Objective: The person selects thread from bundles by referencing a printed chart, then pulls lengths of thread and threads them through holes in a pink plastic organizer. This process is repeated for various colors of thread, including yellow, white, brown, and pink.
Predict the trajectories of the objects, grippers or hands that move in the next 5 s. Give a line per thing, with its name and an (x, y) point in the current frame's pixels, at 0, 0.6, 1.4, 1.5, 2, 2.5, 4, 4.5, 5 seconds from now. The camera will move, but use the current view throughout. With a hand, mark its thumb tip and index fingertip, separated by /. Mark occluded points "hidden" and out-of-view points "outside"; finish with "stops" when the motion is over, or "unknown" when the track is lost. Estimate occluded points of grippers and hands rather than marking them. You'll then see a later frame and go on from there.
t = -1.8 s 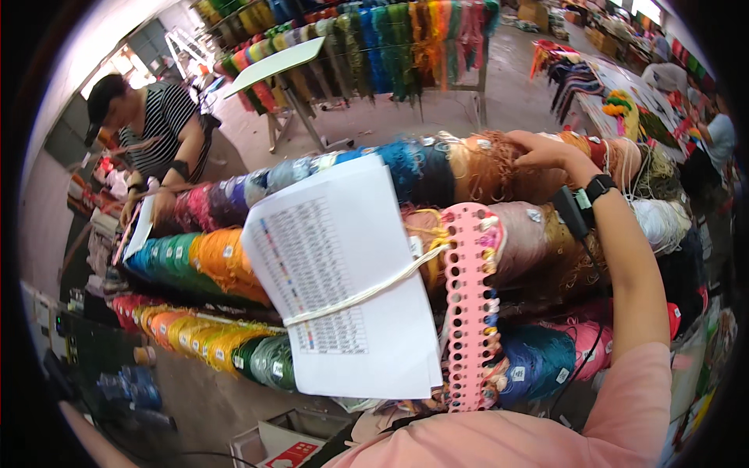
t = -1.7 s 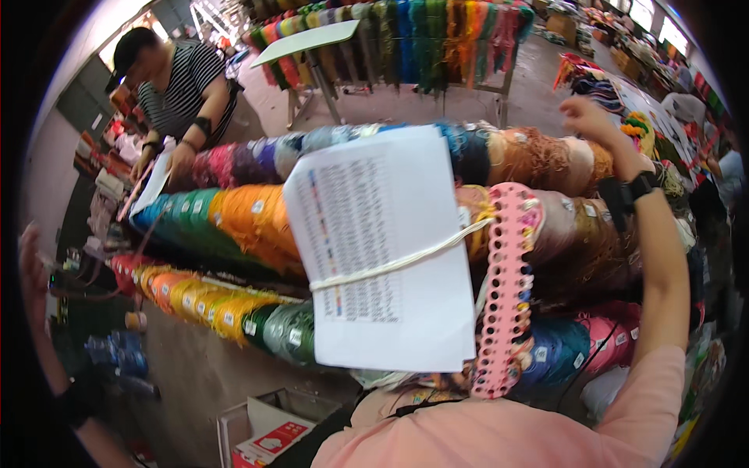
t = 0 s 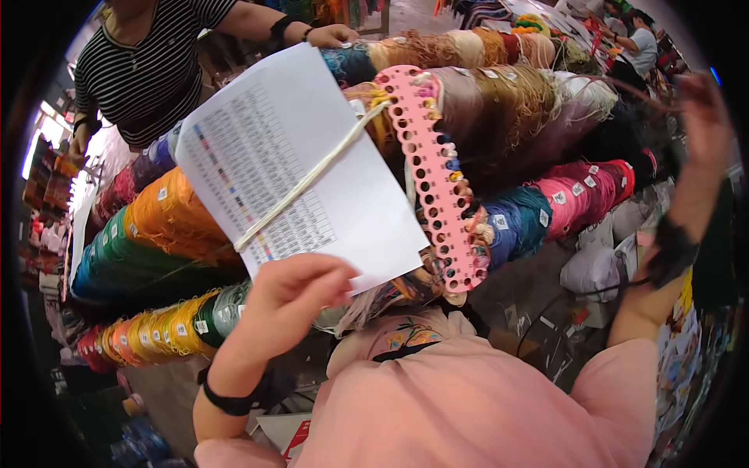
printed paper color chart: (298, 175) (298, 175) (298, 175) (298, 175) (298, 175) (298, 175) (298, 188) (301, 194) (294, 215)
pink plastic thread organizer: (433, 175) (424, 189) (432, 190) (432, 190) (418, 191) (408, 193) (447, 176) stops
length of brown thread: (620, 87) (387, 130) (401, 120) (391, 117) (378, 125) (389, 130) (311, 177) (317, 178) (310, 187)
length of white thread: (310, 178) (310, 178) (310, 178) (310, 178) (310, 178) (310, 178) (310, 197) (312, 199) (310, 209)
left hand: (337, 278)/(350, 276) (381, 129)/(391, 125) (397, 117)/(402, 123) (376, 116)/(381, 120) (358, 125)/(365, 129) (361, 132)/(379, 111) (263, 276)/(249, 247) (276, 267)/(255, 239) (274, 268)/(271, 244)

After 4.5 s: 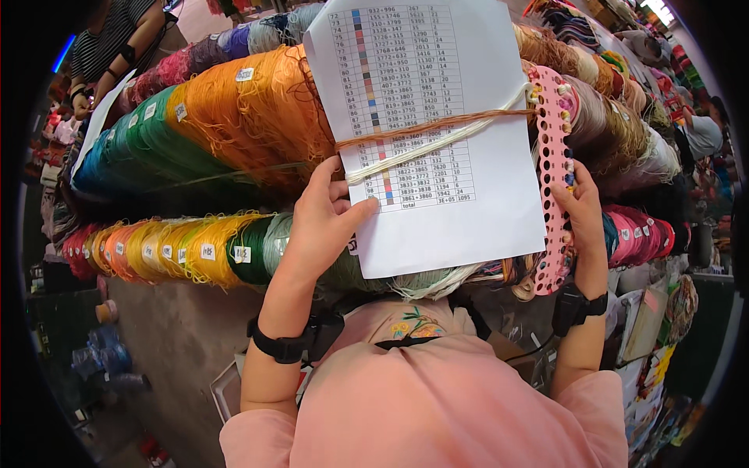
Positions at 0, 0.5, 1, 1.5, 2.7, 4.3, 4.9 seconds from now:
printed paper color chart: (427, 135) (435, 152) (443, 148) (428, 149) (133, 196) (113, 202) (132, 200)
pink plastic thread organizer: (554, 178) (554, 175) (554, 170) (556, 176) (193, 178) (157, 205) (155, 203)
length of brown thread: (431, 125) (431, 128) (432, 134) (426, 130) (140, 196) (128, 208) (136, 194)
length of white thread: (435, 145) (435, 154) (436, 159) (426, 158) (147, 206) (137, 222) (132, 214)
left hand: (371, 204)/(345, 163) (395, 206)/(381, 176) (402, 218)/(385, 184) (384, 221)/(368, 184) (138, 256)/(135, 234) (114, 255)/(115, 235) (87, 231)/(91, 221)
right hand: (554, 186)/(556, 160) (551, 189)/(552, 166) (549, 188)/(549, 164) (568, 190)/(561, 165) (234, 179)/(246, 147) (169, 210)/(178, 187) (167, 210)/(172, 184)

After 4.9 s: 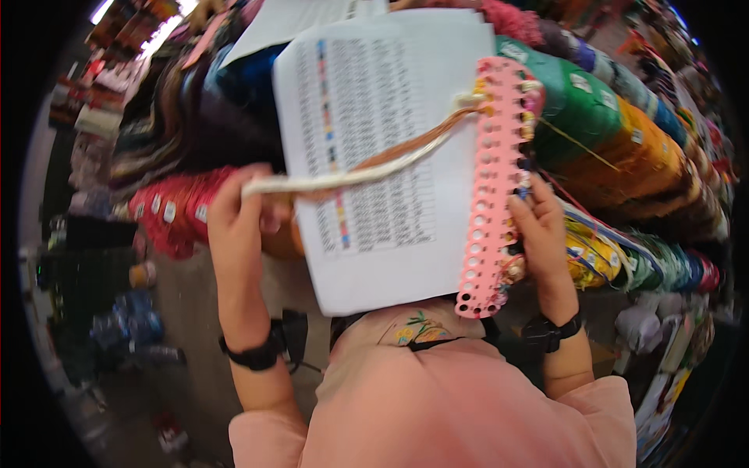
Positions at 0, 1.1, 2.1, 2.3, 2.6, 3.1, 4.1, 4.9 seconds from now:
printed paper color chart: (380, 158) (375, 166) (369, 170) stops
pink plastic thread organizer: (496, 185) (494, 191) (458, 212) stops
length of white thread: (363, 177) (386, 165) (372, 161) stops
length of red-orange thread: hidden hidden hidden hidden hidden hidden (206, 219) (200, 245)
left hand: (263, 185)/(265, 170) (364, 267)/(372, 243) (246, 277)/(248, 267) (216, 266)/(216, 255) (198, 262)/(199, 253) (194, 264)/(194, 254) (180, 254)/(178, 241) (194, 239)/(204, 231)
right hand: (512, 198)/(510, 169) (523, 199)/(534, 173) (557, 213)/(573, 186) (404, 250)/(394, 231) (211, 272)/(208, 264) (211, 242)/(211, 235) (209, 230)/(209, 227) (206, 248)/(204, 253)

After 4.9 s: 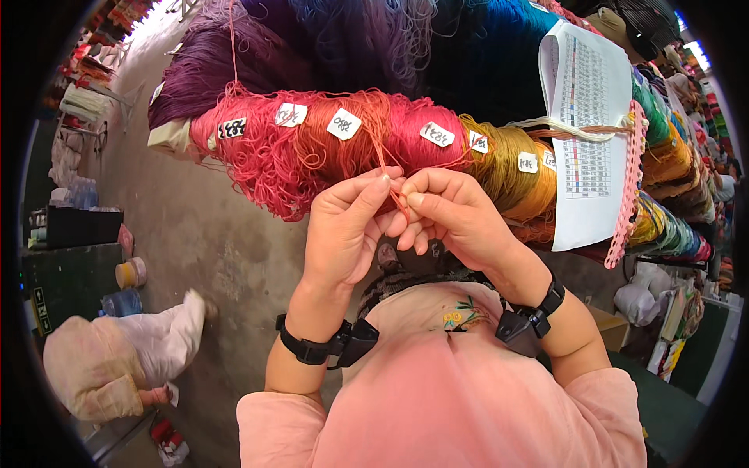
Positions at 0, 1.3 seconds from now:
length of red-orange thread: (391, 190) (254, 278)
left hand: (377, 181)/(392, 171) (187, 361)/(189, 367)
right hand: (415, 192)/(402, 202) (385, 170)/(353, 144)

